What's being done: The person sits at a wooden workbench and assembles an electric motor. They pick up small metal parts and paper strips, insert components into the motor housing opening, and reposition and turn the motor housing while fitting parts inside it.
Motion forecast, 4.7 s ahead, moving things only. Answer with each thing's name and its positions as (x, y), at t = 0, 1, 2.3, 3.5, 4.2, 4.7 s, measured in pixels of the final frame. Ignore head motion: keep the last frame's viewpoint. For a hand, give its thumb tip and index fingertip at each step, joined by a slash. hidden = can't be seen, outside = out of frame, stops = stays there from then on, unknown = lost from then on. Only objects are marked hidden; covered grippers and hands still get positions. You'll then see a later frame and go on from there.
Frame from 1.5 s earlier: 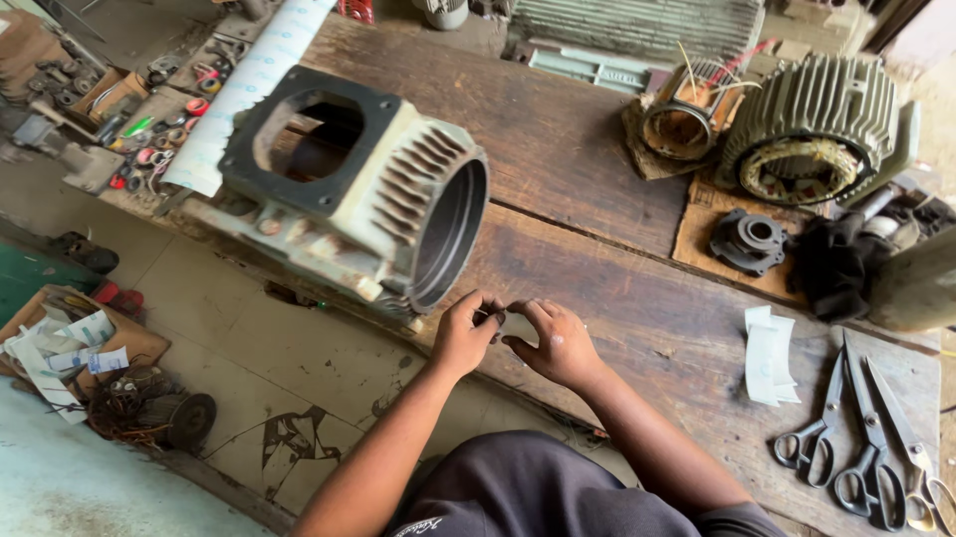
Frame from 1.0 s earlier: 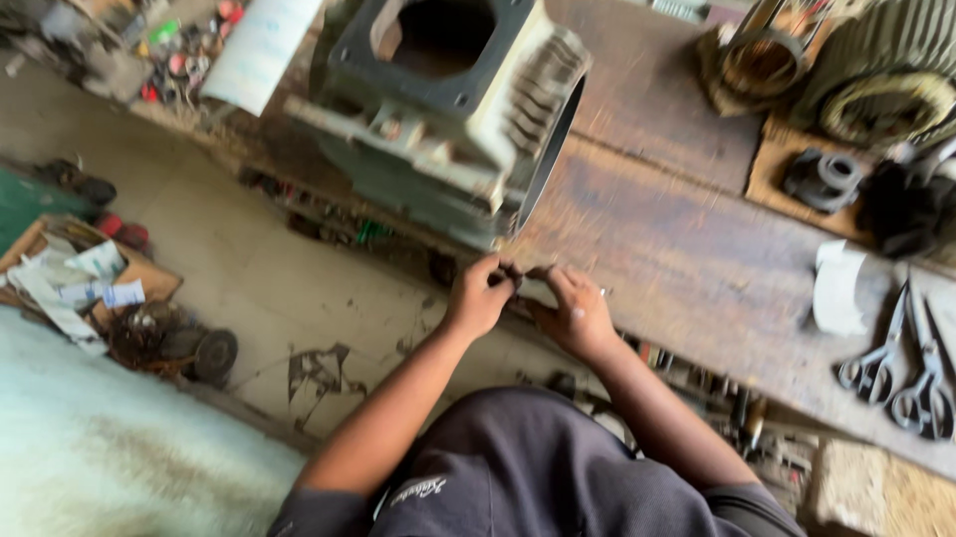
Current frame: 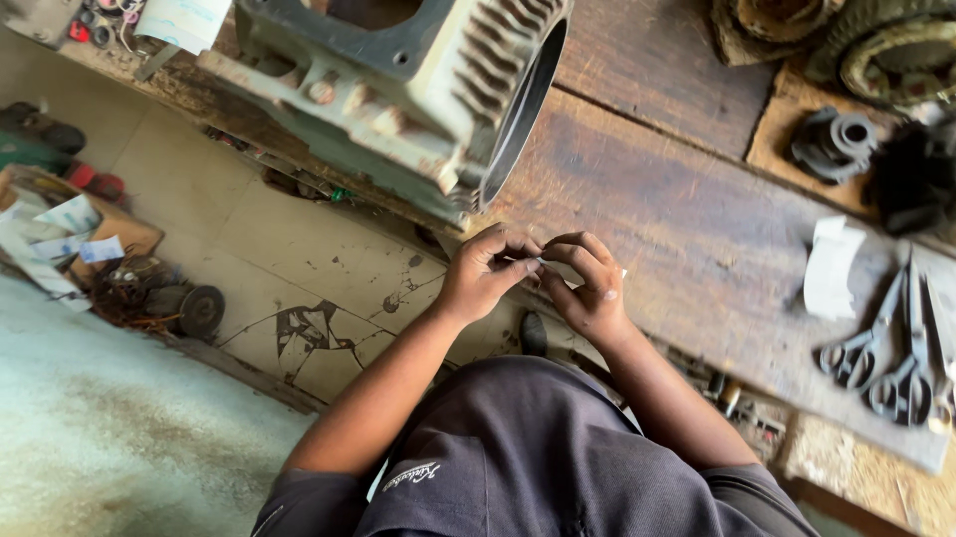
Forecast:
white insulation paper strip: (563, 272) (510, 170) hidden hidden hidden (448, 160)
left hand: (533, 265)/(532, 252) (507, 245)/(497, 230) (513, 250)/(504, 237) (509, 254)/(501, 242) (509, 258)/(501, 248) (501, 255)/(493, 245)
right hand: (540, 269)/(544, 253) (447, 156)/(443, 132) (452, 175)/(453, 158) (443, 176)/(443, 169) (448, 186)/(455, 175) (452, 180)/(461, 165)

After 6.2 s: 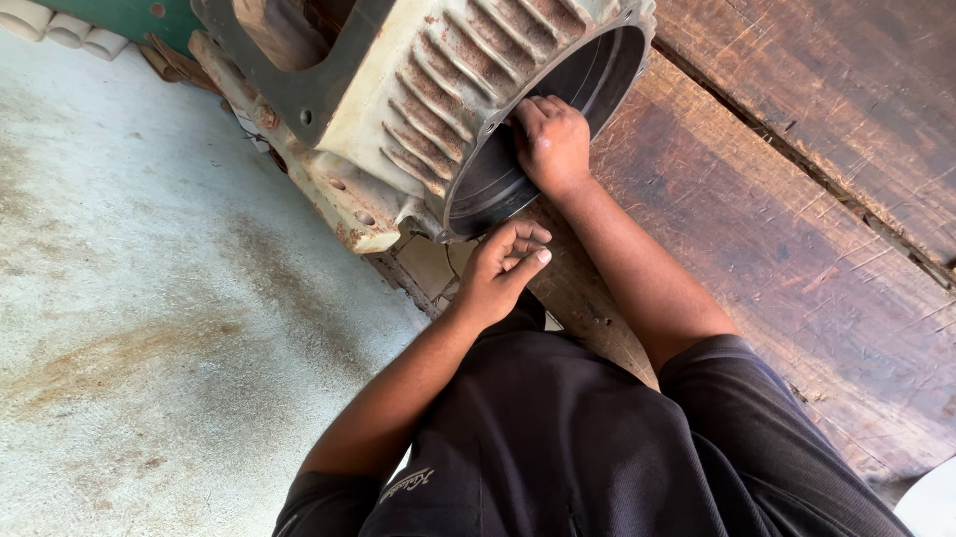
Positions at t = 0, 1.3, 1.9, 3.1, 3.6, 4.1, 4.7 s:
left hand: (545, 255)/(544, 239) (442, 294)/(435, 291) (319, 158)/(324, 160) (490, 134)/(492, 146) (483, 138)/(486, 150) (492, 128)/(490, 146) (453, 114)/(464, 113)
right hand: (508, 120)/(516, 112) (442, 311)/(437, 293) (307, 192)/(292, 156) (349, 67)/(364, 58) (345, 76)/(358, 72) (344, 79)/(356, 76) (309, 115)/(345, 110)

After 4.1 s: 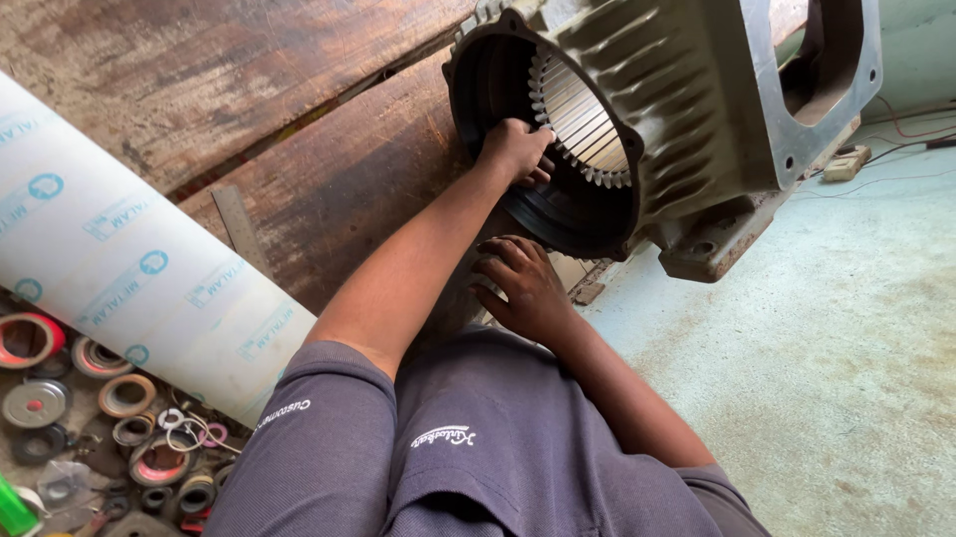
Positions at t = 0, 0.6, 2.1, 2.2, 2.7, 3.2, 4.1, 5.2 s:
white insulation paper strip: hidden hidden outside outside outside (731, 59) (701, 20) (716, 33)
left hand: (556, 127)/(551, 145) (527, 170)/(508, 173) (705, 92)/(694, 97) (689, 71)/(678, 80) (687, 8)/(687, 20) (677, 87)/(674, 80) (660, 47)/(655, 34) (643, 67)/(639, 69)
right hand: (475, 289)/(478, 271) (511, 332)/(498, 297) (755, 26)/(762, 6) outside (759, 0)/outside (762, 46)/(774, 45) outside (701, 63)/(686, 33)

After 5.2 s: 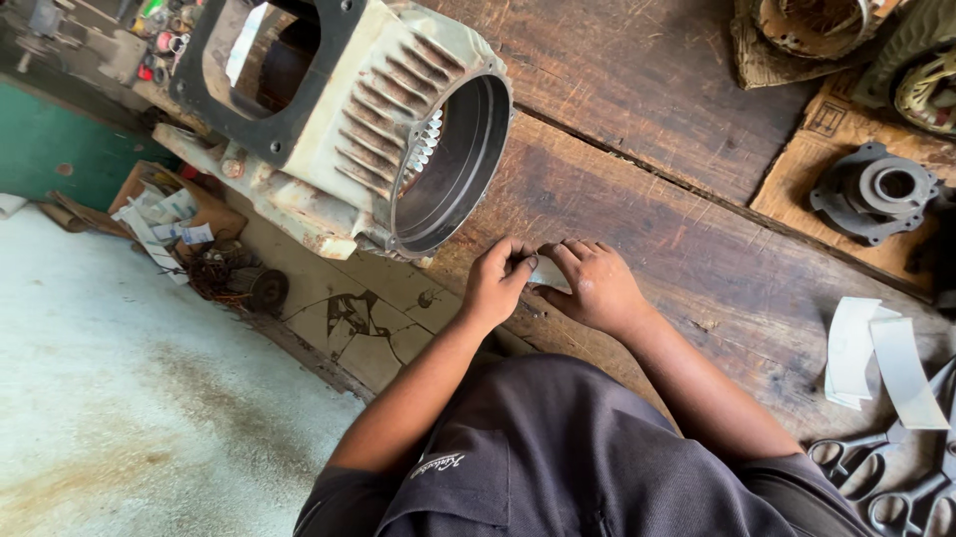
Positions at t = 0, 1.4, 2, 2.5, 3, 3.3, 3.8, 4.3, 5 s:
white insulation paper strip: (551, 273) (530, 284) (517, 317) (532, 295) (574, 273) (574, 275) (586, 268) (572, 272) (547, 270)
left hand: (534, 261)/(530, 258) (500, 272)/(500, 262) (505, 296)/(506, 289) (532, 268)/(534, 262) (559, 248)/(561, 243) (552, 253)/(552, 246) (535, 238)/(544, 235) (523, 252)/(529, 248) (522, 253)/(524, 249)
right hand: (539, 293)/(545, 252) (491, 298)/(494, 263) (485, 327)/(502, 291) (509, 310)/(521, 273) (553, 283)/(569, 250) (555, 283)/(562, 253) (551, 274)/(547, 250) (537, 276)/(529, 254) (538, 288)/(532, 249)

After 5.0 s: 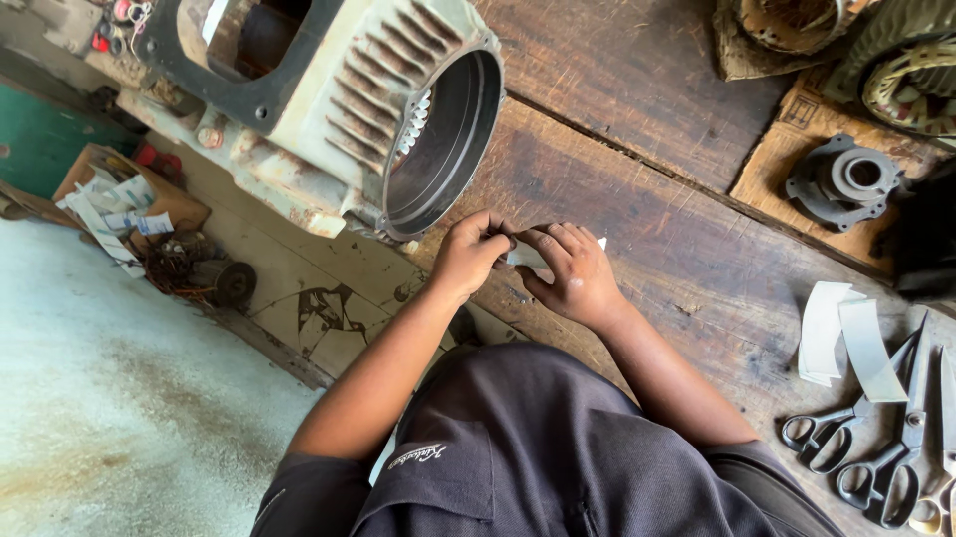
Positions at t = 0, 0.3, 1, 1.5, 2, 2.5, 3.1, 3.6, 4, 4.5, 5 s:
white insulation paper strip: (538, 255) (548, 250) (536, 246) (478, 266) (437, 304) (424, 310) (478, 277) (498, 266) (501, 256) (507, 249) (492, 253)
left hand: (509, 240)/(511, 236) (514, 239)/(514, 233) (488, 248)/(485, 238) (441, 252)/(444, 250) (424, 281)/(425, 287) (416, 293)/(415, 286) (458, 270)/(458, 264) (473, 260)/(474, 252) (470, 252)/(469, 247) (469, 262)/(469, 243) (464, 265)/(459, 257)
right hand: (528, 274)/(524, 234) (526, 268)/(529, 232) (500, 269)/(497, 235) (431, 289)/(426, 259) (414, 323)/(410, 286) (406, 328)/(402, 290) (460, 300)/(454, 270) (485, 280)/(481, 251) (481, 269)/(477, 240) (489, 265)/(484, 241) (477, 274)/(479, 241)

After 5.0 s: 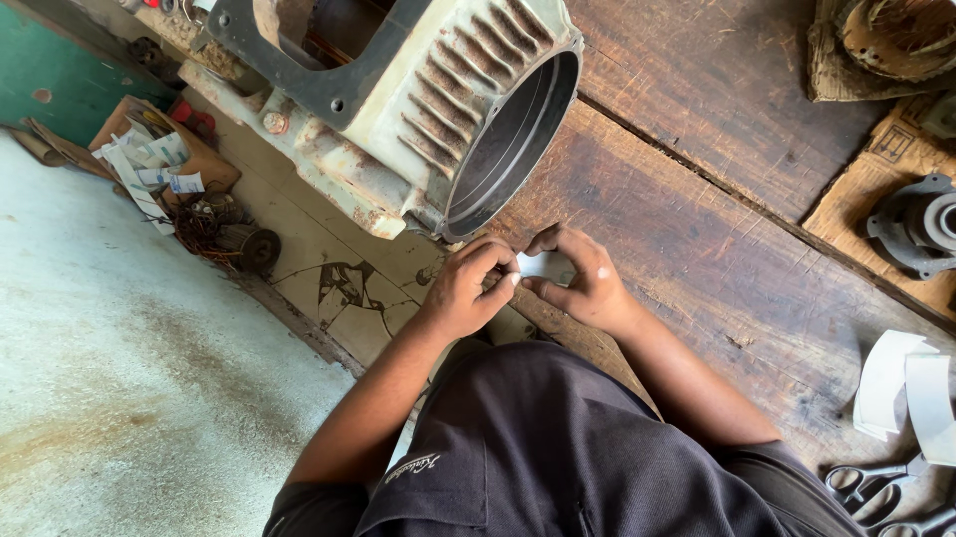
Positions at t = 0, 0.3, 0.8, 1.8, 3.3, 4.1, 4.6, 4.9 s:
white insulation paper strip: (547, 265) (545, 269) (552, 268) (552, 269) (559, 263) (529, 194) (522, 207) (524, 208)
left hand: (515, 275)/(512, 266) (512, 276)/(508, 271) (518, 280)/(511, 264) (507, 264)/(508, 261) (510, 265)/(507, 237) (498, 288)/(499, 271) (493, 294)/(495, 277) (491, 296)/(494, 279)
right hand: (527, 285)/(535, 252) (527, 288)/(529, 258) (534, 288)/(537, 255) (524, 290)/(524, 259) (535, 270)/(537, 248) (458, 170)/(460, 150) (457, 161)/(461, 148) (449, 171)/(455, 152)

